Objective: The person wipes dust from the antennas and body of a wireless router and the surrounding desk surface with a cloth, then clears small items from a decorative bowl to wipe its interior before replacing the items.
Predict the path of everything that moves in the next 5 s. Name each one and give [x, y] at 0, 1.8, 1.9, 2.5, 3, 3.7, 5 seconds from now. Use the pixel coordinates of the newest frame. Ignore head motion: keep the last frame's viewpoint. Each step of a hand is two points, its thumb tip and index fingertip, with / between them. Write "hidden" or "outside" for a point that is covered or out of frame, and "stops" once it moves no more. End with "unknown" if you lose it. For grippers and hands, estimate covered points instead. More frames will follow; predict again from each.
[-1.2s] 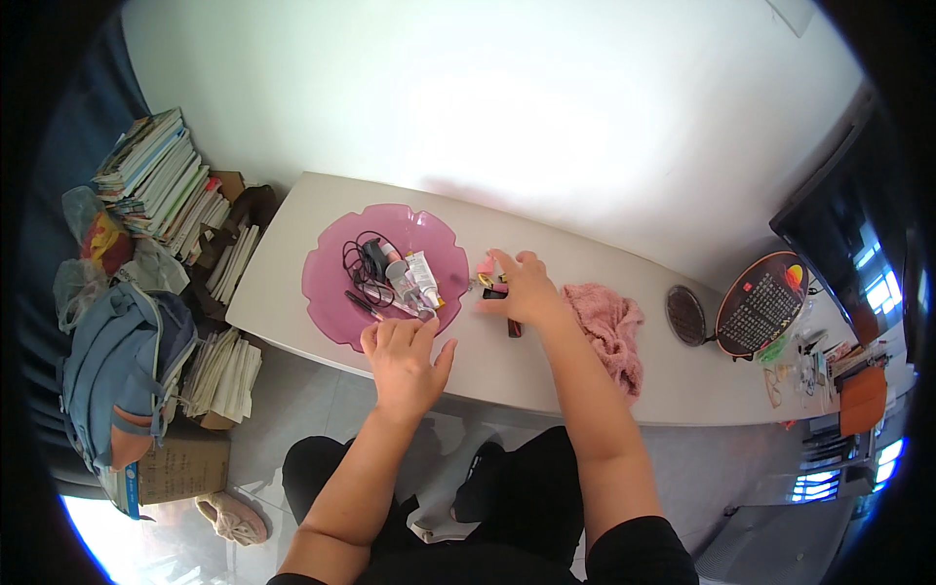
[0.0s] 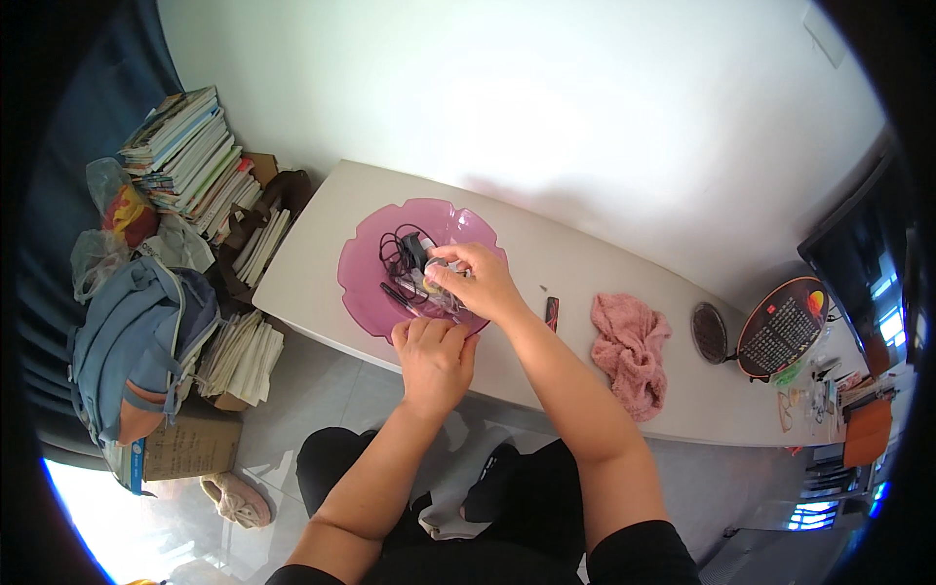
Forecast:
purple flower-shaped bowl: [421, 269] [412, 262] [412, 263] [416, 262] [340, 246] [297, 254] [307, 202]
pink fluffy cloth: [630, 351] [630, 351] [630, 351] [630, 351] [558, 317] [523, 371] [335, 291]
bunch of keychains with pink charm: [440, 276] [417, 282] stops
left hand: [471, 339]/[468, 328] [382, 311]/[349, 292] [382, 312]/[350, 292] [388, 308]/[372, 298] [313, 309]/[291, 292] [278, 315]/[259, 298] [290, 253]/[279, 245]
right hand: [437, 265]/[437, 256] [504, 242]/[508, 238] [507, 244]/[510, 239] [511, 247]/[525, 219] [518, 311]/[506, 297] [508, 382]/[503, 357] [337, 276]/[330, 273]

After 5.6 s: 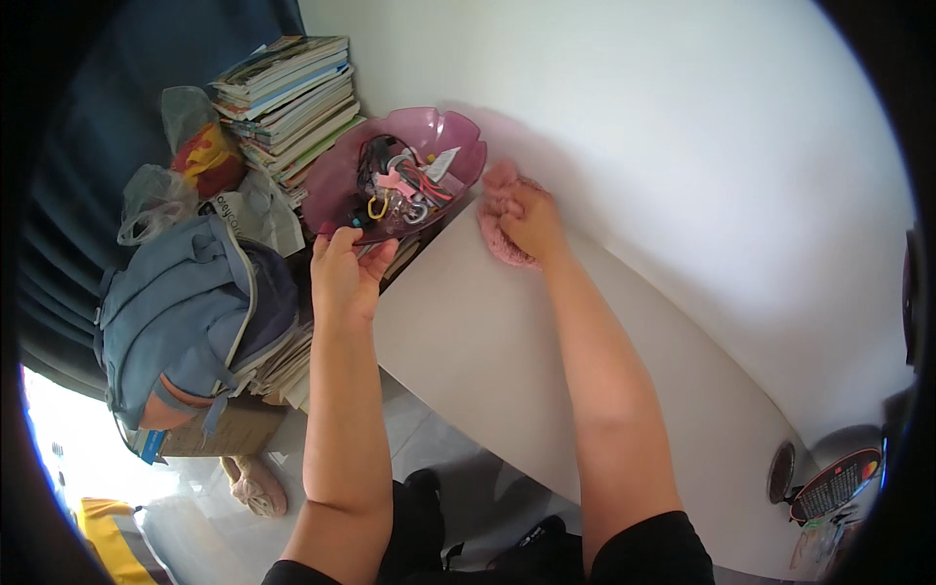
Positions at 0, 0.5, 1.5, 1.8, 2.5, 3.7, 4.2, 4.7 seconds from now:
purple flower-shaped bowl: [395, 175] [369, 187] [497, 245] [526, 255] [536, 253] stops
pink fluffy cloth: [506, 216] [412, 480] [557, 493] [624, 436] [494, 427] [752, 549] [762, 492] [771, 429]
left hand: [352, 230]/[344, 225] [334, 245]/[326, 238] [461, 292]/[450, 268] [494, 295]/[473, 276] [419, 377]/[406, 366] [684, 553]/[674, 522] [746, 508]/[736, 477] [735, 469]/[722, 445]
right hand: [495, 219]/[479, 206] [394, 445]/[382, 445] [564, 472]/[556, 448] [598, 415]/[607, 386] [469, 442]/[463, 422] [731, 522]/[735, 513] [721, 475]/[730, 460] [738, 410]/[738, 400]

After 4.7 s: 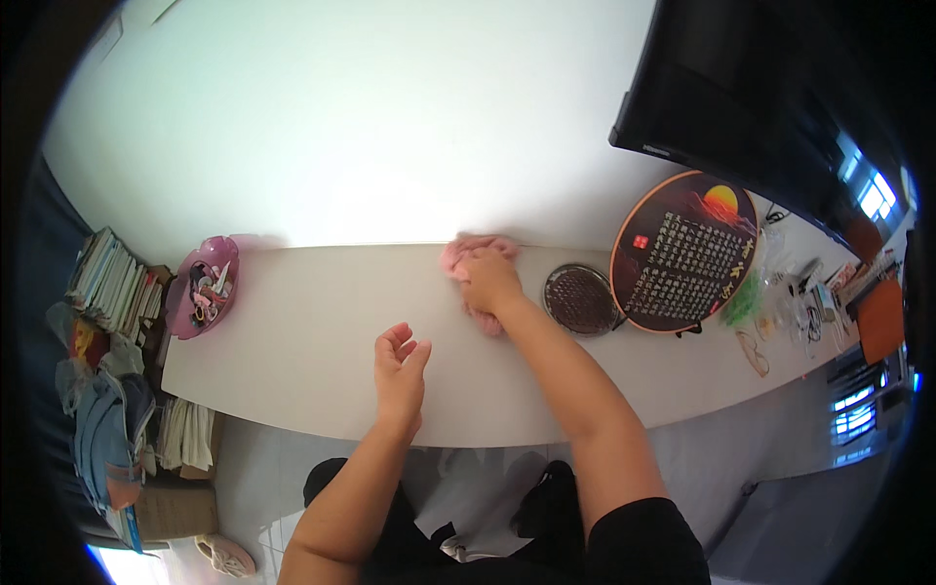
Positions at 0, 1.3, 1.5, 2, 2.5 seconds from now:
pink fluffy cloth: [480, 275] [460, 452] [474, 371] [564, 446] [670, 370]
left hand: [424, 342]/[405, 327] [389, 348]/[380, 336] [392, 356]/[383, 343] [536, 341]/[523, 323] [612, 294]/[602, 283]
right hand: [463, 281]/[462, 272] [455, 440]/[449, 439] [461, 399]/[454, 398] [570, 432]/[557, 427] [689, 368]/[691, 352]

